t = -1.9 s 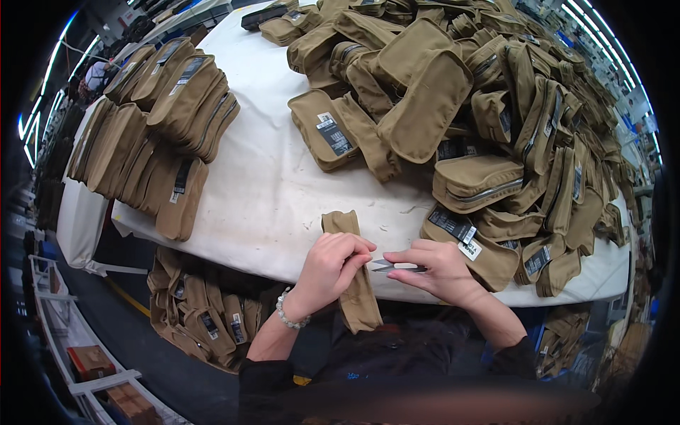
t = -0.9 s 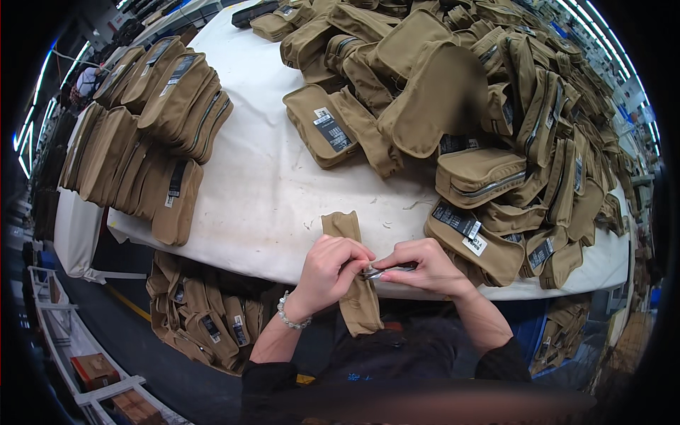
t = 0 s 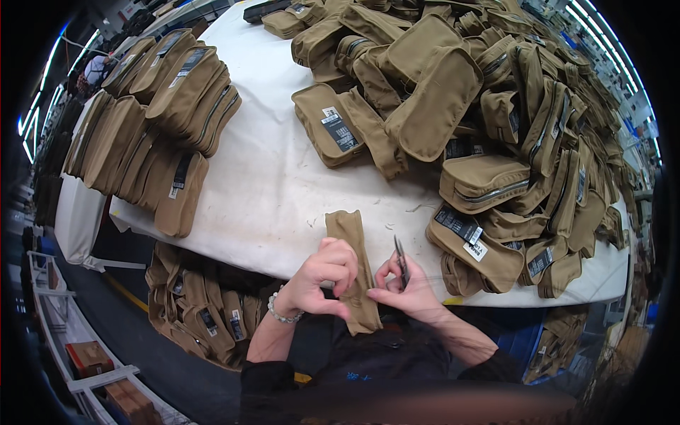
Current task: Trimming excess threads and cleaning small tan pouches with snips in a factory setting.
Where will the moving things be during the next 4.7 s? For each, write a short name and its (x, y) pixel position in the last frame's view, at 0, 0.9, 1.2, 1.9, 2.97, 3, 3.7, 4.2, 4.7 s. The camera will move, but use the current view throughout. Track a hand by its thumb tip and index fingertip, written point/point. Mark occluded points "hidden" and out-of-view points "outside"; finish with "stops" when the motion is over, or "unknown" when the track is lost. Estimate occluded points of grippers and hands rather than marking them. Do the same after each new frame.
metal thread snips: (402, 261) (406, 265) (405, 264) (405, 264) (406, 261) (406, 261) (409, 261) (411, 265) (396, 289)
left hand: (354, 319)/(335, 293) (366, 296)/(374, 281) (363, 298)/(367, 288) (370, 294)/(359, 286) (365, 289)/(360, 285) (365, 289)/(360, 286) (370, 292)/(364, 288) (364, 290)/(360, 289) (362, 287)/(360, 286)
right hand: (370, 292)/(396, 275) (374, 290)/(396, 277) (373, 290)/(396, 277) (375, 285)/(394, 276) (372, 280)/(393, 271) (373, 280)/(394, 270) (376, 280)/(397, 270) (397, 277)/(404, 264) (399, 297)/(389, 274)

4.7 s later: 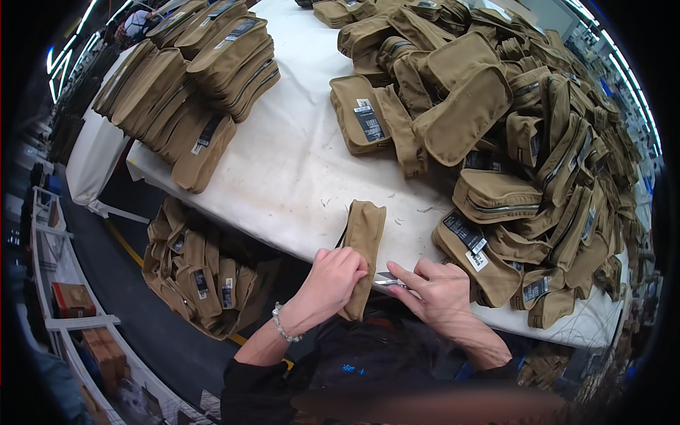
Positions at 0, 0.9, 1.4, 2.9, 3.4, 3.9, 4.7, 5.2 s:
metal thread snips: (394, 282) (389, 277) (386, 275) (381, 273) (382, 274) (382, 280) (392, 286) (394, 230)
left hand: (361, 273)/(360, 272) (362, 296)/(351, 290) (369, 302)/(354, 285) (365, 280)/(360, 278) (362, 278)/(358, 276) (362, 277)/(359, 276) (334, 332)/(324, 310) (340, 287)/(333, 278)
right hand: (395, 290)/(391, 265) (391, 286)/(397, 273) (389, 286)/(390, 268) (385, 285)/(390, 269) (387, 284)/(393, 272) (385, 289)/(392, 274) (387, 292)/(393, 280) (365, 251)/(392, 233)

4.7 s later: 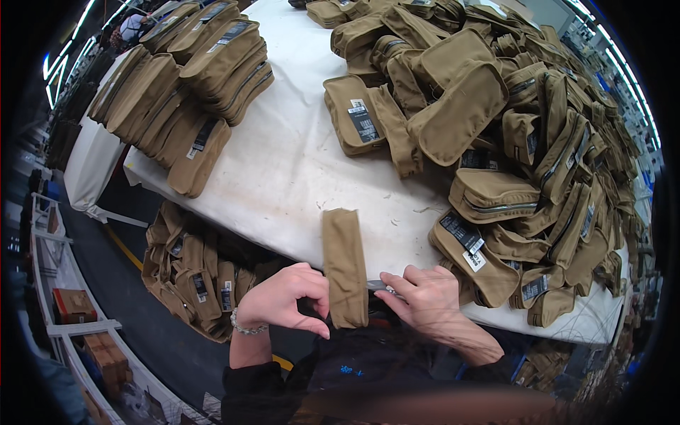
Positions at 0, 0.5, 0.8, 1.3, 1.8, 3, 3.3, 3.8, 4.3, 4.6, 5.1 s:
tan zippered pouch: (345, 268) (345, 267) (345, 268) (344, 271) (337, 264) (365, 277) stops
metal thread snips: (389, 288) (390, 231) (337, 194) (361, 201) (379, 204) (426, 302) (426, 292) (385, 274) (382, 273) (387, 270) (387, 269)
left hand: (331, 335)/(321, 314) (336, 290)/(329, 282) (311, 255)/(312, 262) (311, 246)/(310, 252) (333, 273)/(323, 255) (361, 271)/(364, 270) (353, 282)/(364, 273) (357, 280)/(363, 280) (351, 280)/(364, 282) (352, 284)/(361, 288) (354, 280)/(361, 266)
right hand: (383, 294)/(389, 282) (360, 253)/(387, 234) (320, 217)/(339, 193) (346, 226)/(357, 211) (361, 224)/(376, 211) (412, 299)/(422, 295) (420, 306)/(420, 265) (407, 278)/(391, 264) (403, 274)/(390, 264) (406, 272)/(394, 262) (396, 277)/(395, 261)

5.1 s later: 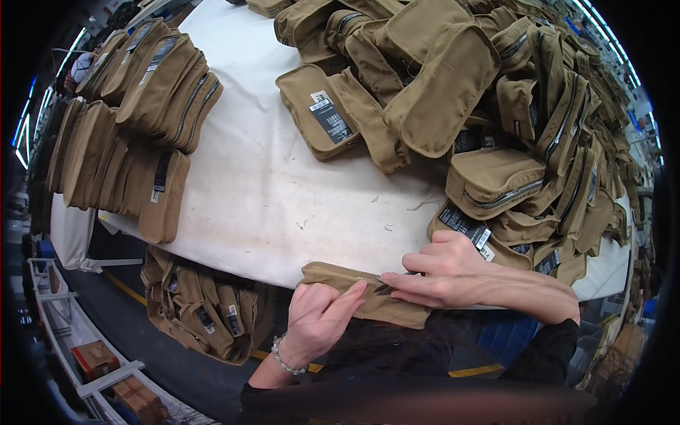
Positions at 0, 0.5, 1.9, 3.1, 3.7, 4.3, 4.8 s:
tan zippered pouch: (364, 294) (363, 297) (363, 296) (364, 294) (363, 295) (371, 298) (357, 269)
metal thread snips: (389, 288) (384, 287) (370, 285) (420, 289) (421, 297) (429, 309) (413, 281)
left hand: (355, 302)/(360, 290) (362, 302)/(360, 301) (353, 293)/(355, 286) (322, 375)/(323, 368) (320, 290)/(301, 288) (364, 313)/(347, 298) (345, 295)/(341, 292)
right hand: (401, 294)/(396, 278) (406, 285)/(390, 276) (395, 280)/(383, 273) (418, 300)/(412, 282) (421, 303)/(414, 288) (425, 308)/(418, 298) (412, 276)/(406, 267)

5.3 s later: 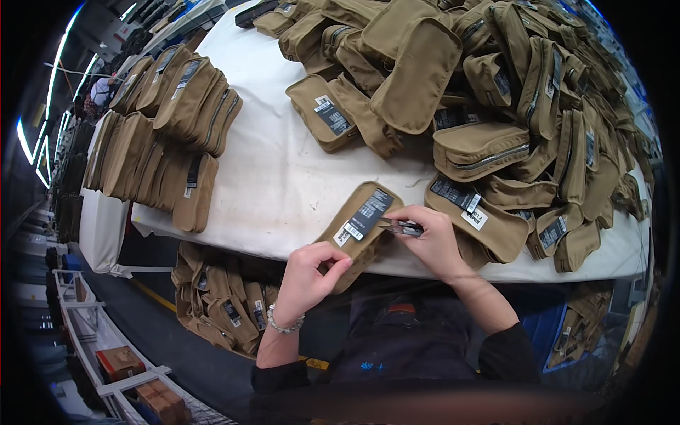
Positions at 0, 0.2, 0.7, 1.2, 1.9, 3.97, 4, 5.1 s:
metal thread snips: (403, 227) (399, 248) (398, 257) (387, 265) (382, 265) (408, 258) (408, 258) (407, 265)
left hand: (349, 262)/(345, 262) (359, 269)/(356, 267) (366, 271)/(366, 262) (367, 266)/(363, 264) (362, 270)/(361, 267) (366, 285)/(381, 263) stops
right hand: (398, 232)/(390, 217) (390, 252)/(386, 232) (401, 268)/(397, 244) (387, 272)/(399, 264) (386, 270)/(397, 263) (405, 265)/(412, 254) (405, 265)/(411, 254) (401, 268)/(407, 260)

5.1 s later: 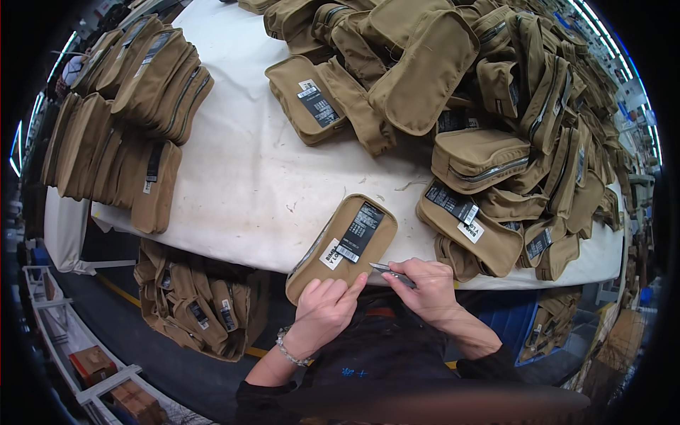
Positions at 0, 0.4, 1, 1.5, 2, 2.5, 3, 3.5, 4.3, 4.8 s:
tan zippered pouch: (342, 250) (342, 250) (342, 250) (344, 248) (341, 247) (341, 253) (343, 261) (340, 266) (337, 268) (334, 260)
metal thread snips: (394, 274) (397, 277) (388, 278) (407, 281) (394, 247) (394, 244) (395, 243) (389, 243) (387, 241) (379, 227)
right hand: (387, 278)/(395, 270) (392, 282)/(400, 271) (381, 284)/(392, 275) (395, 290)/(393, 277) (369, 260)/(385, 249) (374, 252)/(381, 245) (376, 250)/(384, 246) (367, 251)/(378, 249) (366, 250)/(377, 248) (360, 236)/(371, 233)

